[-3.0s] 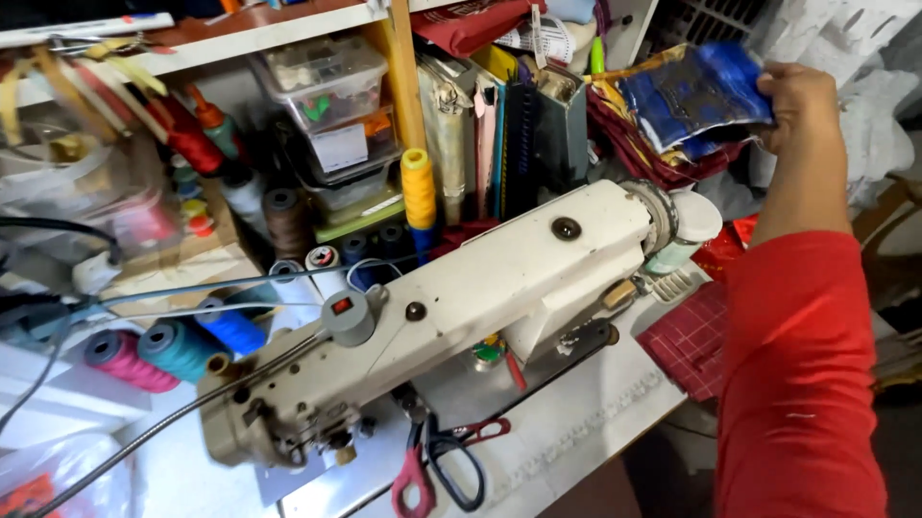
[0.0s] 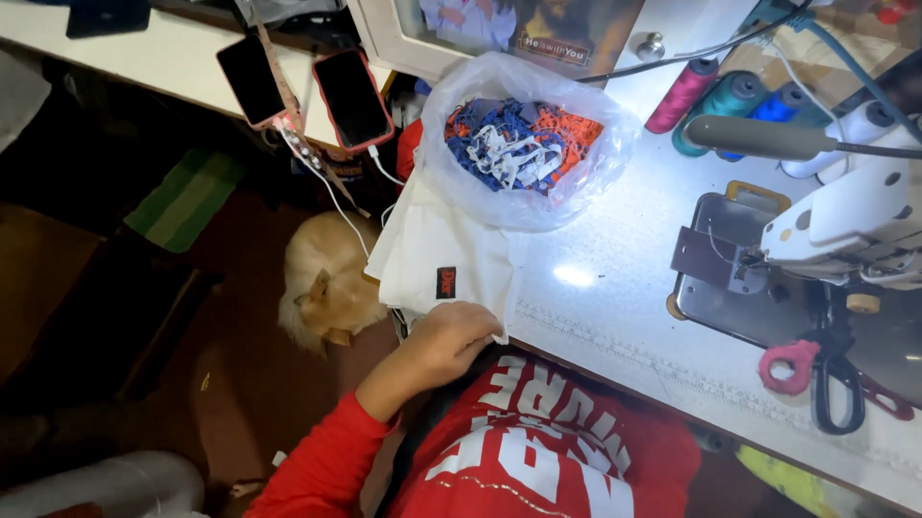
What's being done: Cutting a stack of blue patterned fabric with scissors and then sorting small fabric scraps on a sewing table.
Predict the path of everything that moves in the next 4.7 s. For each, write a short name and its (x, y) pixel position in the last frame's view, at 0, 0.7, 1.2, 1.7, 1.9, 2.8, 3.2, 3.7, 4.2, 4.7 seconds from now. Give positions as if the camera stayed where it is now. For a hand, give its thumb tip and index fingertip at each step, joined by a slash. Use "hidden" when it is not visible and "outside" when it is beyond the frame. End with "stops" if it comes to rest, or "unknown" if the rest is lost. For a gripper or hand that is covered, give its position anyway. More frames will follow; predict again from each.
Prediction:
white fabric square with black and red label: (449, 262) (639, 352) (631, 322) (617, 215) (449, 250) (436, 254) (418, 250) (434, 239) stops
plain white fabric square: hidden (445, 257) (444, 261) (262, 297) (299, 317) (615, 296) stops
left hand: (491, 334)/(502, 336) (473, 318)/(473, 306) (465, 300)/(471, 297) (213, 294)/(203, 295) (265, 325)/(255, 324) (540, 256)/(547, 234) (479, 277)/(480, 237) (435, 241)/(431, 215) (381, 335)/(382, 328) (417, 345)/(413, 339)
right hand: (704, 507)/(727, 405) (640, 315)/(624, 317) (679, 306)/(653, 296) (607, 273)/(609, 264) (461, 307)/(431, 278) (677, 306)/(704, 276) (580, 317)/(592, 269) (583, 318)/(597, 268) (579, 319)/(593, 271) (581, 320)/(595, 275)

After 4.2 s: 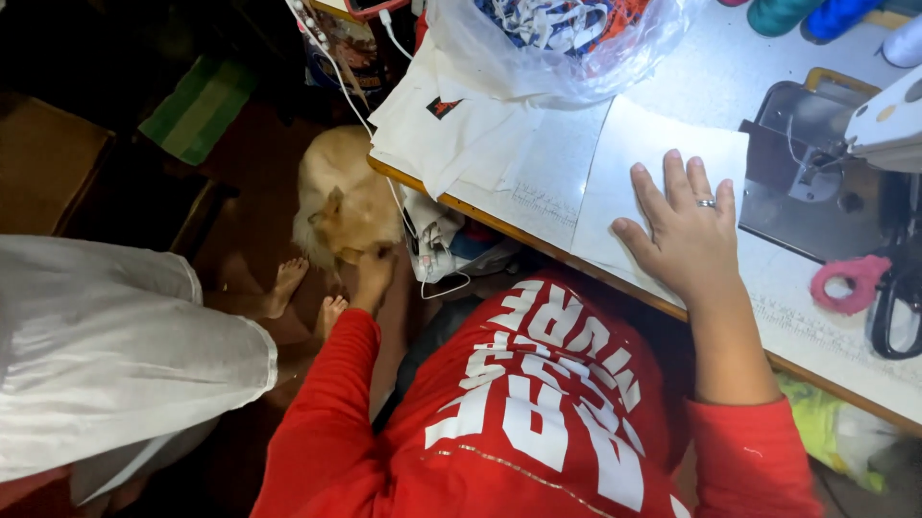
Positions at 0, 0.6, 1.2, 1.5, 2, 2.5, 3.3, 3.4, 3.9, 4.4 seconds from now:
plain white fabric square: (655, 194) (655, 194) (655, 194) (655, 194) (655, 194) (655, 194) (755, 233) (741, 232) (685, 184) (619, 188)
left hand: (394, 246)/(395, 239) (431, 263)/(427, 257) (416, 266)/(414, 266) (358, 215)/(350, 197) (607, 119)/(610, 22) (642, 67)/(641, 33) (708, 202)/(784, 143) (733, 179)/(754, 159) (685, 155)/(729, 107) (669, 123)/(701, 94)
right hand: (614, 220)/(636, 168) (616, 222)/(637, 174) (624, 224)/(647, 166) (618, 234)/(647, 170) (648, 225)/(663, 170) (659, 220)/(671, 173) (884, 206)/(822, 166) (853, 199)/(802, 166) (722, 218)/(738, 179) (757, 211)/(757, 201)

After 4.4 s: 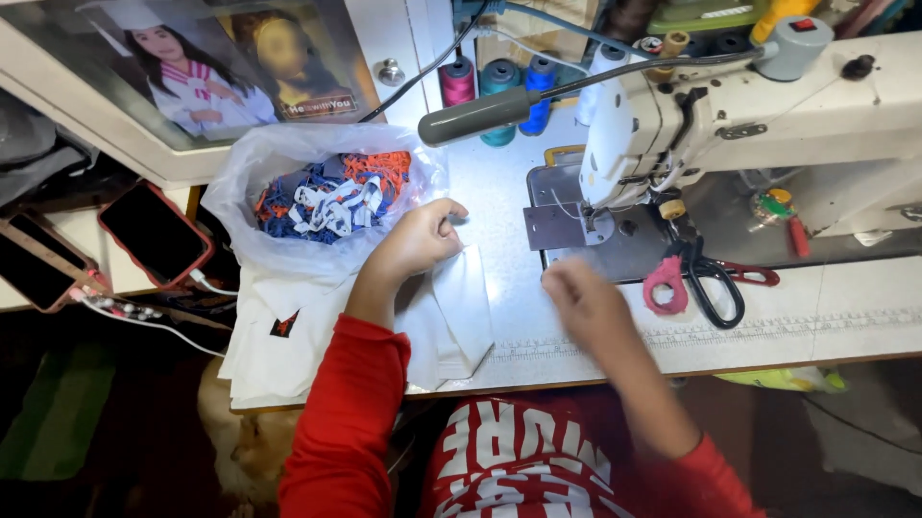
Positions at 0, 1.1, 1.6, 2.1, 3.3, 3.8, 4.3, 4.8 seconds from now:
plain white fabric square: (454, 309) (503, 297) (524, 282) (508, 280) stops
clump of blue, orange and white fabric scraps: (329, 201) (329, 201) (329, 201) (353, 193) (336, 200) (330, 185) (351, 169) (345, 189)
left hand: (456, 247)/(467, 215) (477, 257)/(488, 222) (483, 278)/(493, 243) (341, 185)/(319, 163) (254, 176)/(252, 160) (255, 171)/(259, 153) (347, 199)/(304, 148) (304, 191)/(315, 172)
right hand: (546, 288)/(542, 280) (535, 320)/(525, 266) (527, 319)/(546, 263) (521, 305)/(527, 264) (339, 180)/(318, 162) (325, 160)/(311, 140) (338, 124)/(332, 123) (346, 210)/(337, 161)

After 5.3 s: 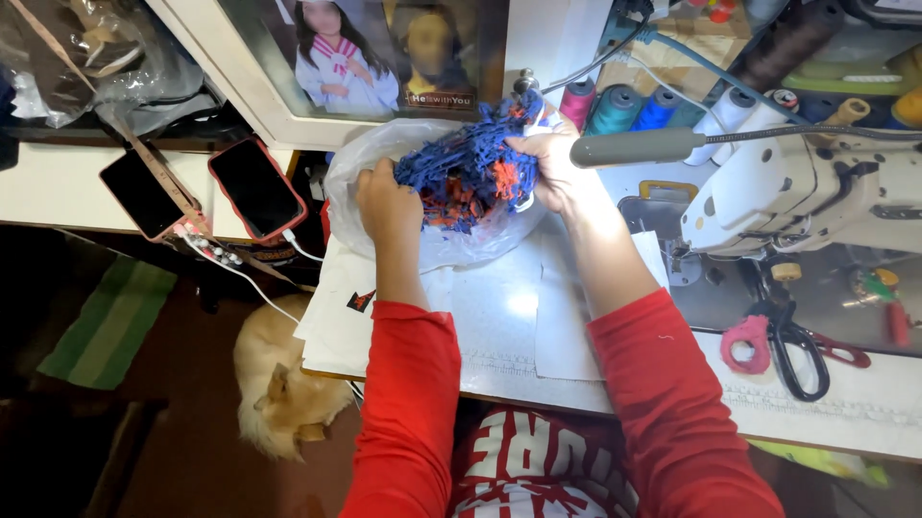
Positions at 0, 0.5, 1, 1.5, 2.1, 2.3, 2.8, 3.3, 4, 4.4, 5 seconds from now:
clump of blue, orange and white fabric scraps: (483, 161) (530, 142) (611, 243) (589, 293) (592, 296) (594, 300) (608, 305) stops
tangle of blue and orange fabric scraps: hidden (452, 193) (469, 189) (470, 192) (472, 194) (451, 198) (446, 198) (449, 194) (454, 188) stops
large scissors with pink and black handles: (771, 324) (771, 324) (771, 324) (771, 324) (771, 324) (771, 324) (761, 326) (795, 340) (629, 443) (536, 368) (536, 350)
left hand: (395, 191)/(395, 173) (447, 205)/(438, 152) (452, 208)/(456, 184) (444, 195)/(457, 184) (452, 228)/(459, 161) (496, 255)/(517, 203) (497, 235)/(510, 236) (489, 238)/(504, 235) (489, 223)/(493, 234) (491, 224)/(490, 238) (484, 222)/(468, 234)
right hand: (497, 138)/(505, 105) (563, 128)/(562, 126) (620, 228)/(622, 208) (597, 325)/(590, 282) (582, 328)/(581, 284) (607, 324)/(606, 286) (745, 355)/(773, 334) (781, 378)/(812, 386) outside/(646, 483) (565, 409)/(533, 422) (536, 377)/(542, 396)

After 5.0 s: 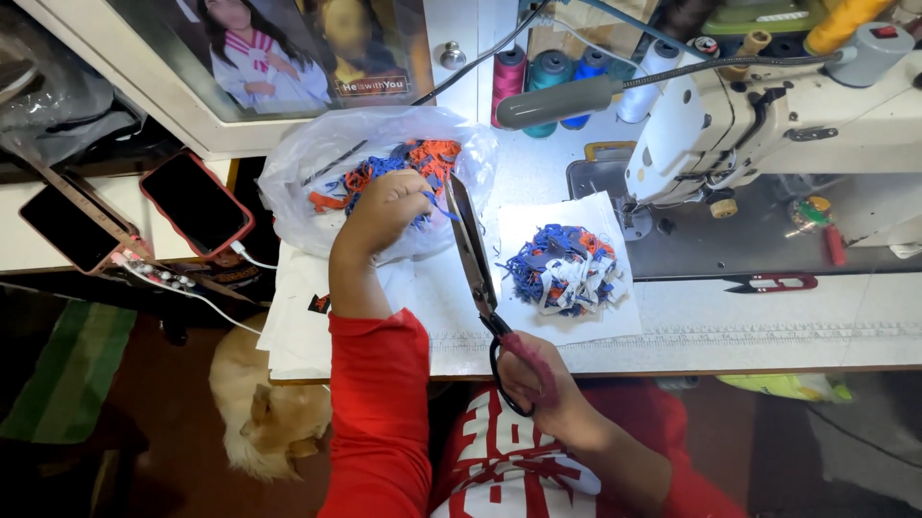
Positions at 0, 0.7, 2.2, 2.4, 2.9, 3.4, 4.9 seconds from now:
large scissors with pink and black handles: (497, 324) (773, 349) (725, 245) stops
left hand: (430, 205)/(415, 218) (483, 245)/(501, 221) (535, 256)/(533, 254) (525, 260)/(529, 245) (484, 244)/(488, 237) (501, 258)/(499, 258) (527, 240)/(544, 216)
right hand: (502, 350)/(511, 368) (750, 404)/(796, 428) (563, 310)/(559, 252) (568, 290)/(553, 261) (590, 311)/(559, 272) (551, 263)/(546, 239) (562, 244)/(552, 230)

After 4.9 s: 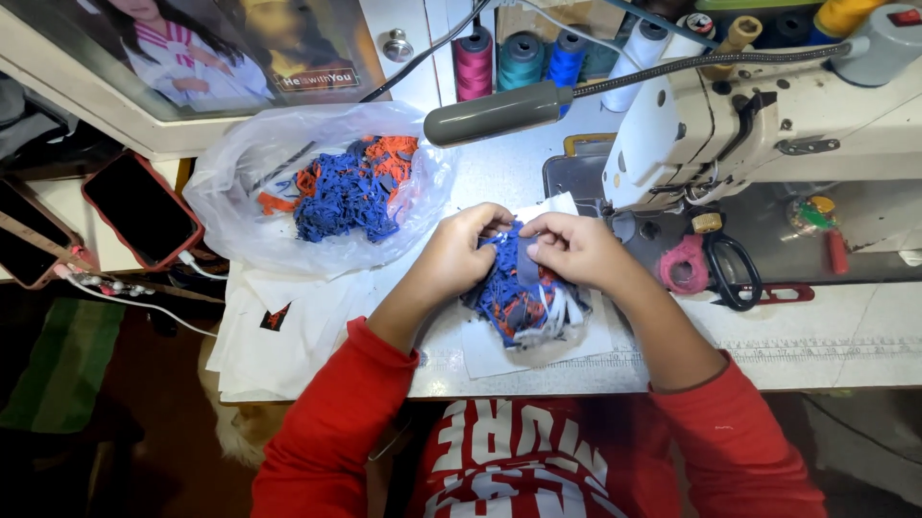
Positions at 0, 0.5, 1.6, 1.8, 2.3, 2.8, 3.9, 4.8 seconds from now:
left hand: (496, 244)/(514, 219) (480, 236)/(499, 218) (508, 244)/(512, 221) (504, 242)/(506, 218) (460, 237)/(465, 226) (501, 256)/(507, 224) (510, 253)/(510, 239) (463, 229)/(467, 224)
right hand: (534, 248)/(524, 232) (546, 243)/(558, 238) (539, 252)/(536, 231) (559, 235)/(558, 225) (523, 264)/(506, 250) (536, 257)/(523, 233) (555, 245)/(540, 220) (536, 257)/(527, 238)

